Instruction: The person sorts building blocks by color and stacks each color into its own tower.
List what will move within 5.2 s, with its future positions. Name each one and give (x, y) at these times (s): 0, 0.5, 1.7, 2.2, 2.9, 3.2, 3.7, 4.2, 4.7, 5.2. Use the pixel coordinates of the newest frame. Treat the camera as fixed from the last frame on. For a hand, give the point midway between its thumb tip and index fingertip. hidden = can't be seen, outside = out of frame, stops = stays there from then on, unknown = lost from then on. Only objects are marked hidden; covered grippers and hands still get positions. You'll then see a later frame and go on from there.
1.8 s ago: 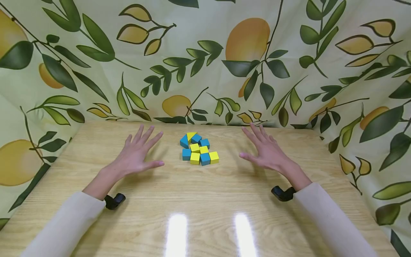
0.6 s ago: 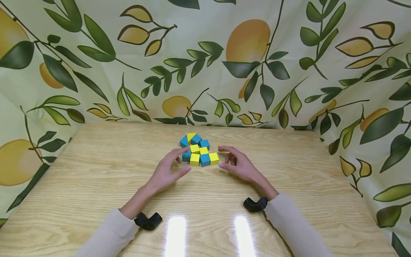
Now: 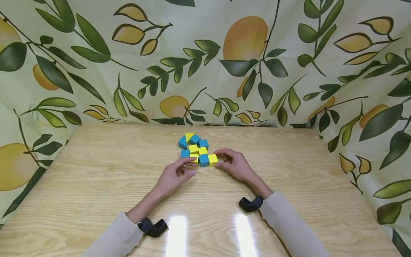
yellow cube: (213, 160) (213, 166) (194, 177) (174, 178) (165, 176) stops
left hand: (197, 167) (200, 171) (192, 178) (172, 180) (163, 178) stops
right hand: (217, 160) (216, 167) (198, 179) (178, 180) (168, 179) (168, 178) (186, 170) (195, 168) (199, 161) (195, 159)

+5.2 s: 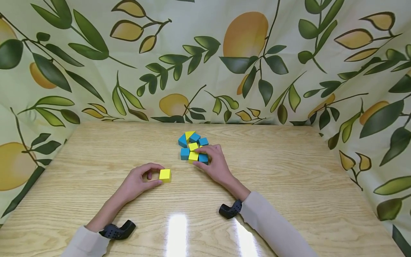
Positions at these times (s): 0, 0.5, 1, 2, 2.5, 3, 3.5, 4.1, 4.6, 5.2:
yellow cube: (193, 157) (194, 157) (192, 159) (191, 158) (183, 165) (177, 173) stops
right hand: (195, 158) (193, 158) (192, 161) (190, 160) (182, 167) (177, 175) stops

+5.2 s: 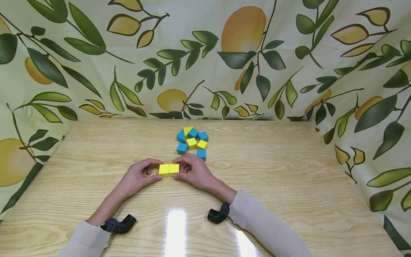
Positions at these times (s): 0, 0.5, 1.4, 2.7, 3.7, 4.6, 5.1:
yellow cube: (202, 144) (202, 144) (202, 144) (202, 145) (203, 144) (192, 144) (177, 155)
right hand: (174, 171) (179, 160) (210, 141) (205, 147) (206, 145) (196, 146) (179, 156)

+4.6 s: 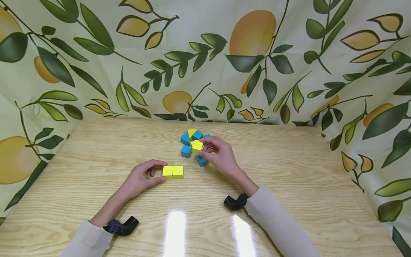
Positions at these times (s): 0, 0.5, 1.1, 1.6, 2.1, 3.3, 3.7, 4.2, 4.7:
yellow cube: (197, 146) (182, 157) (169, 165) (167, 167) stops
right hand: (201, 148) (184, 159) (171, 166) (169, 169) (169, 169) (170, 167) (177, 157) (200, 141) (200, 145)

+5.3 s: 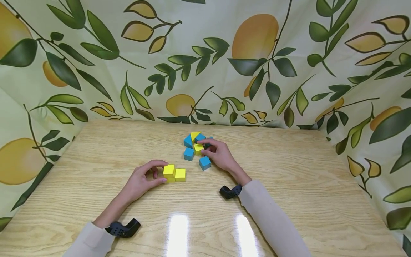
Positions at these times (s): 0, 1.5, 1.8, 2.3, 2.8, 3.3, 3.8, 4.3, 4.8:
yellow cube: (199, 149) (203, 152) (202, 152) (204, 150) (200, 149) (189, 158) (182, 169) stops
right hand: (201, 148) (207, 151) (207, 152) (207, 150) (204, 149) (193, 159) (185, 169) (183, 171) (183, 171)

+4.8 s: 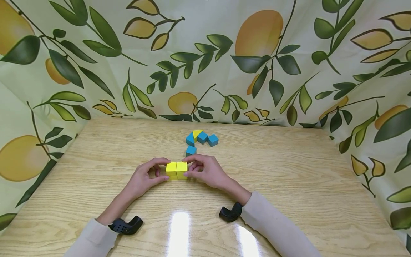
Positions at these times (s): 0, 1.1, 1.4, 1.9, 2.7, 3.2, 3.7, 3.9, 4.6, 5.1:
right hand: (185, 169) (184, 169) (186, 169) (190, 172) (190, 171) (202, 144) (199, 127) (196, 130) (199, 132) (203, 131)

